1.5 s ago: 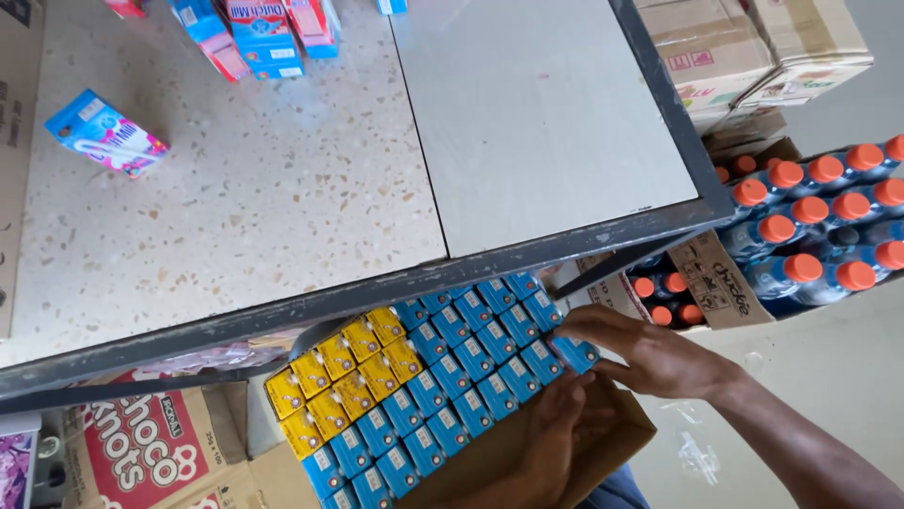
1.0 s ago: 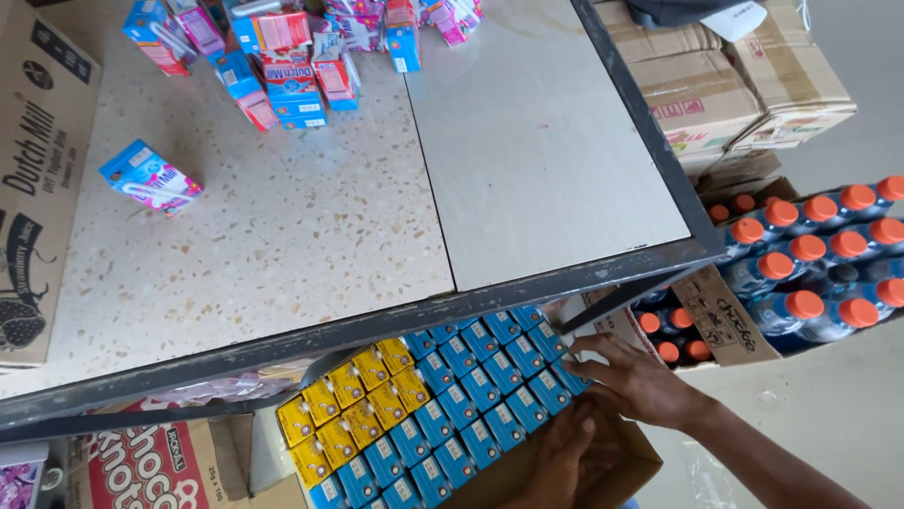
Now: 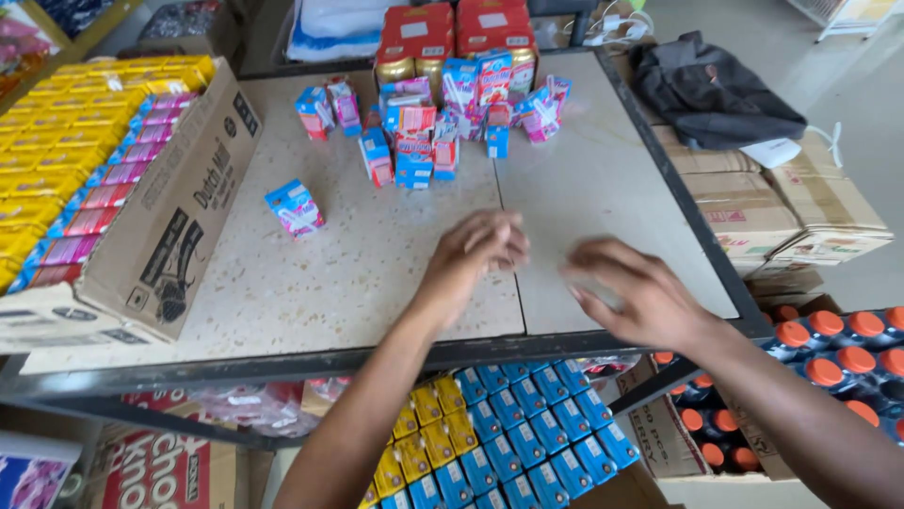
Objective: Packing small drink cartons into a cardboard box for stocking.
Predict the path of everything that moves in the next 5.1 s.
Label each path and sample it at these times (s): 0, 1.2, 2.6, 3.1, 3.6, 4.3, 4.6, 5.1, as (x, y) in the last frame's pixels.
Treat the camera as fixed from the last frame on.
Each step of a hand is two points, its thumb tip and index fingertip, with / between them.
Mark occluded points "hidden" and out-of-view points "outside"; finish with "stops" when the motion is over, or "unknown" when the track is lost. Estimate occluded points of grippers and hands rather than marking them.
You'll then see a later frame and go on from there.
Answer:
blue and pink Dutch Mill drink carton: (497, 137) (502, 157) (491, 171) (488, 170) (490, 171) (486, 177) stops
left hand: (503, 231)/(515, 220) (486, 164)/(491, 163) (483, 172)/(486, 159) (480, 171)/(486, 160) (481, 170)/(487, 161) (475, 164)/(484, 160) stops
right hand: (582, 298)/(567, 274) (520, 136)/(500, 137) (496, 154)/(488, 145) (494, 154)/(485, 144) (493, 155)/(486, 145) (489, 162)/(479, 154) stops

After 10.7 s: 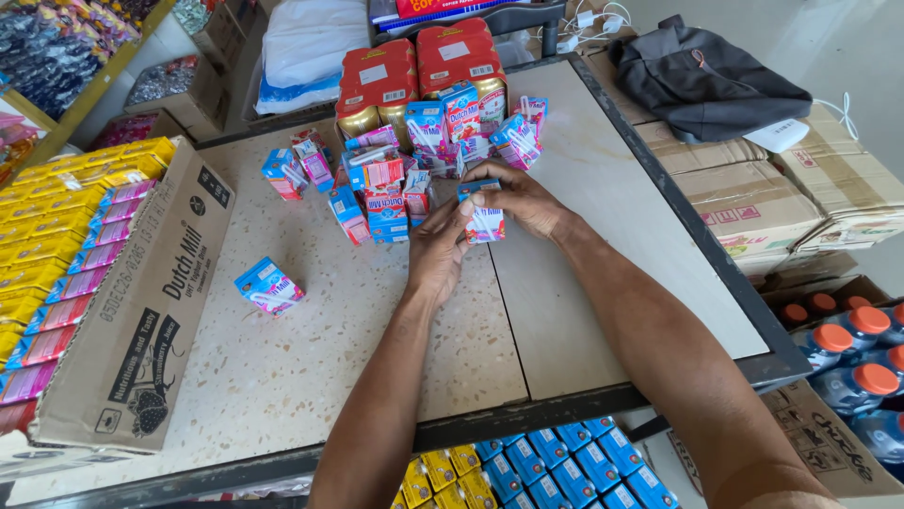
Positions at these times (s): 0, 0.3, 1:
blue and pink Dutch Mill drink carton: (482, 212) (468, 206) outside
left hand: (465, 208)/(469, 192) (456, 202)/(456, 193) outside/(550, 507)
right hand: (475, 199)/(463, 184) (465, 191)/(461, 176) outside/(571, 506)

